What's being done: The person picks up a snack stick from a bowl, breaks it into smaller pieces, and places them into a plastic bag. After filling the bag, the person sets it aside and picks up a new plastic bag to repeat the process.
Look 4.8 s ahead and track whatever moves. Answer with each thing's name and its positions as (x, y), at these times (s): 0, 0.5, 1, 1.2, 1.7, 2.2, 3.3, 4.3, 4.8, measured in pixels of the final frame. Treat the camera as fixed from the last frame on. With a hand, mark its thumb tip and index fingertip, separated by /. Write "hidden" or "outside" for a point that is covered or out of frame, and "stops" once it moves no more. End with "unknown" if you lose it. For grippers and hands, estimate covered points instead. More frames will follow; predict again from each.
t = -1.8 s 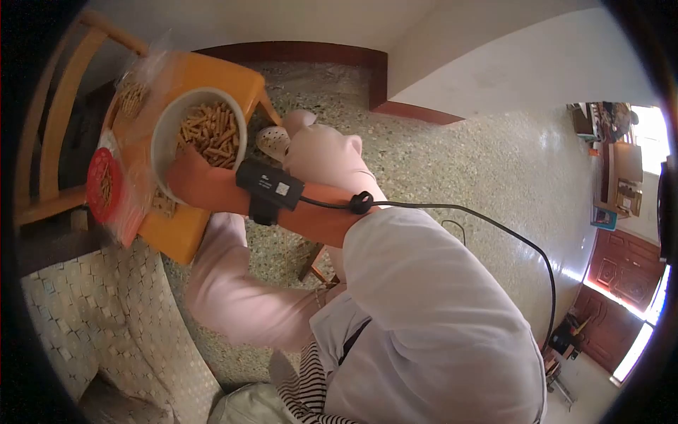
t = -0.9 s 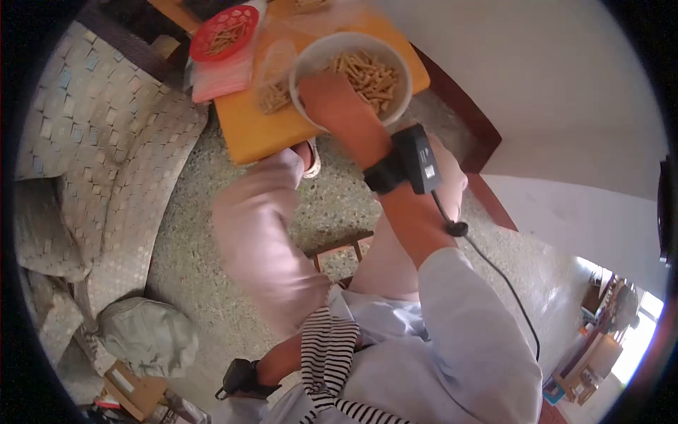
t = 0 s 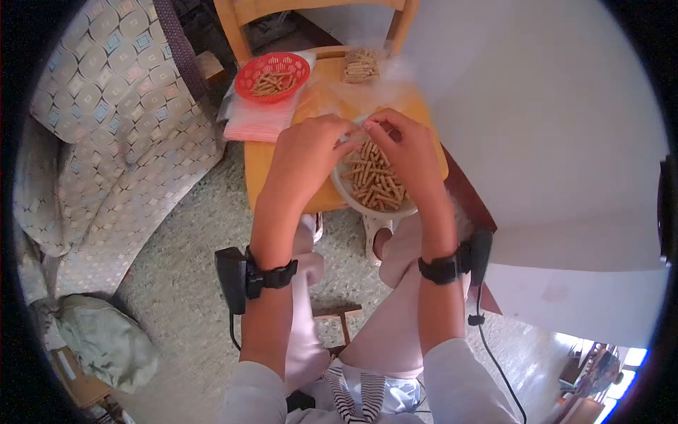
tan snack stick: (358, 127) (341, 126) hidden hidden hidden hidden hidden hidden hidden
left hand: (355, 149)/(350, 132) (337, 138)/(331, 131) (313, 136)/(311, 125) (311, 130)/(309, 118) (336, 139)/(331, 123) (339, 130)/(331, 120) (331, 122)/(326, 111) (348, 142)/(349, 125) (348, 139)/(348, 128)
right hand: (368, 129)/(372, 128) (352, 129)/(356, 119) (350, 184)/(348, 164) (357, 177)/(357, 164) (364, 146)/(365, 148) (364, 132)/(367, 120) (378, 166)/(374, 153) (371, 134)/(376, 126) (352, 148)/(359, 130)

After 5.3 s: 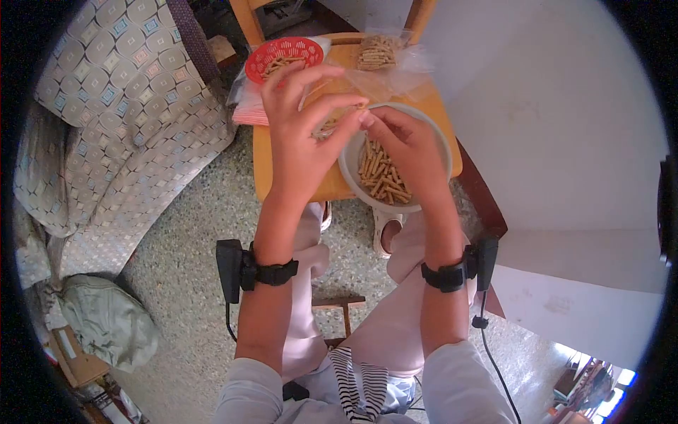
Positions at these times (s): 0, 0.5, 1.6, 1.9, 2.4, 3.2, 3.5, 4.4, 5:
left hand: (357, 115)/(359, 103) (337, 108)/(336, 98) (345, 114)/(342, 98) (346, 115)/(344, 101) (368, 116)/(369, 99) (358, 102)/(354, 93) (354, 101)/(350, 96) (347, 116)/(342, 110) (339, 102)/(335, 95)
right hand: (363, 123)/(360, 121) (377, 169)/(378, 147) (358, 118)/(363, 106) (360, 113)/(367, 103) (358, 123)/(363, 109) (358, 139)/(361, 125) (370, 174)/(365, 155) (378, 136)/(382, 137) (373, 136)/(377, 135)

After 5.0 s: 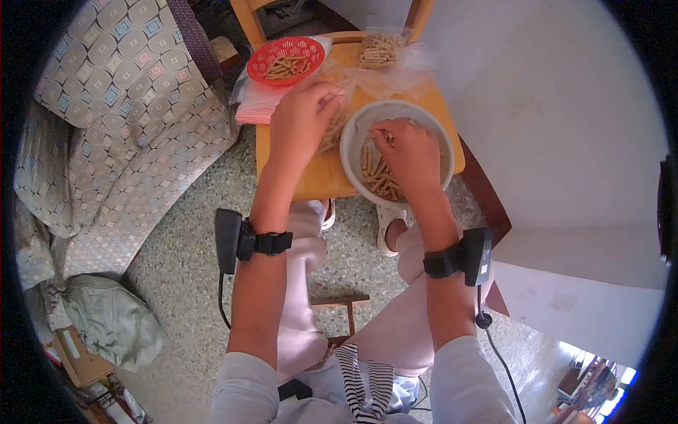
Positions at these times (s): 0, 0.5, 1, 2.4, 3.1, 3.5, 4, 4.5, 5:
tan snack stick: (372, 131) (367, 107) (374, 100) (330, 92) hidden hidden hidden hidden hidden
left hand: (340, 100)/(337, 93) (359, 114)/(354, 93) (358, 111)/(356, 102) (333, 98)/(325, 89) (331, 89)/(327, 88) (340, 93)/(334, 91) (369, 105)/(362, 101) (368, 114)/(361, 109) (377, 128)/(376, 107)
right hand: (375, 134)/(379, 132) (379, 116)/(380, 110) (383, 110)/(386, 99) (370, 176)/(367, 158) (380, 184)/(378, 169) (375, 162)/(378, 153) (374, 176)/(379, 169) (378, 150)/(379, 138) (386, 129)/(382, 120)

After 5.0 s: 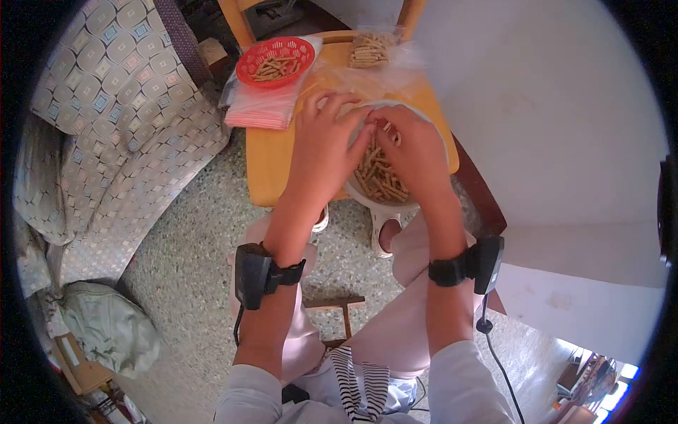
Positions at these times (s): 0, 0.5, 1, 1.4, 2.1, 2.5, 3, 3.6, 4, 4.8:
tan snack stick: (372, 120) (370, 109) (369, 103) (367, 103) (360, 101) (357, 96) (360, 100) (360, 105) (358, 107) (354, 107)
left hand: (368, 130)/(367, 108) (358, 124)/(357, 106) (356, 114)/(348, 106) (352, 107)/(347, 124) (355, 114)/(349, 98) (345, 111)/(346, 87) (340, 115)/(341, 99) (344, 117)/(337, 105) (339, 119)/(337, 104) (330, 104)/(331, 119)
right hand: (378, 131)/(374, 121) (381, 117)/(382, 106) (385, 109)/(384, 99) (383, 108)/(387, 98) (383, 111)/(390, 101) (380, 109)/(385, 99) (369, 110)/(380, 98) (370, 112)/(367, 113) (369, 116)/(363, 114) (360, 117)/(362, 118)

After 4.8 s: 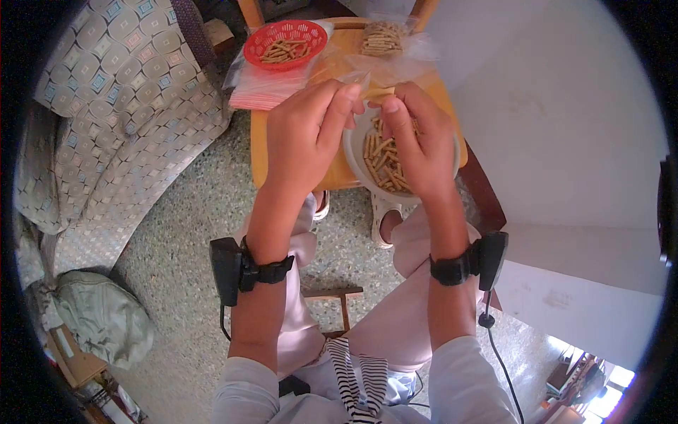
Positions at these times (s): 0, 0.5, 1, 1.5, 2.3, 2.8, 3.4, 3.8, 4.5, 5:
tan snack stick: (377, 93) (371, 95) (368, 94) (377, 94) (385, 101) (374, 98) (356, 81) (326, 78) hidden hidden
left hand: (354, 89)/(351, 104) (356, 91)/(349, 107) (345, 83)/(342, 113) (366, 108)/(366, 88) (375, 109)/(379, 93) (365, 109)/(370, 90) (358, 91)/(360, 104) (328, 85)/(324, 75) (343, 99)/(344, 88) (305, 108)/(313, 94)
right hand: (383, 104)/(383, 106) (376, 93)/(378, 109) (379, 98)/(370, 108) (379, 103)/(380, 103) (383, 108)/(386, 116) (380, 109)/(390, 117) (377, 111)/(386, 119) (369, 127)/(377, 117) (372, 151)/(370, 146) (364, 128)/(367, 122)

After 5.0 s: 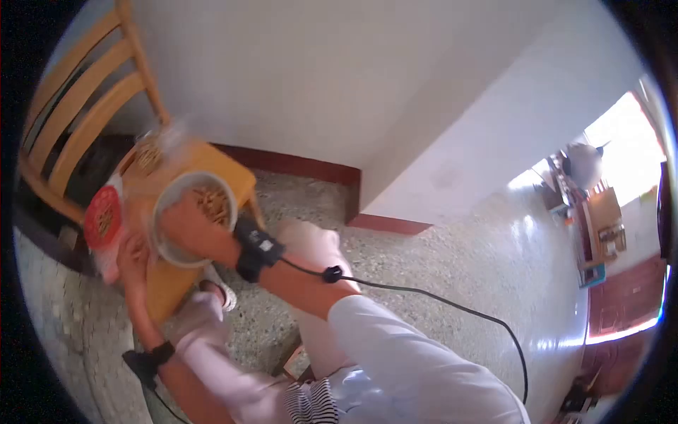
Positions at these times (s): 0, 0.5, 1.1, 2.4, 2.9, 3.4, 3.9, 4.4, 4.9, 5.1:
tan snack stick: hidden hidden hidden (144, 254) (136, 240) (140, 240) hidden hidden hidden hidden
left hand: (143, 249)/(140, 235) (128, 236)/(121, 220) (167, 285)/(154, 272) (150, 267)/(136, 256) (139, 249)/(130, 247) (149, 251)/(143, 249) (145, 251)/(139, 240) (153, 253)/(142, 242) (156, 248)/(148, 239) (159, 249)/(156, 243)
right hand: (175, 230)/(174, 225) (175, 235)/(177, 227) (183, 251)/(182, 239) (152, 264)/(148, 254) (167, 248)/(164, 225) (195, 236)/(191, 225) (186, 227)/(189, 222) (182, 225)/(183, 224) (163, 242)/(164, 232) (158, 247)/(156, 236)

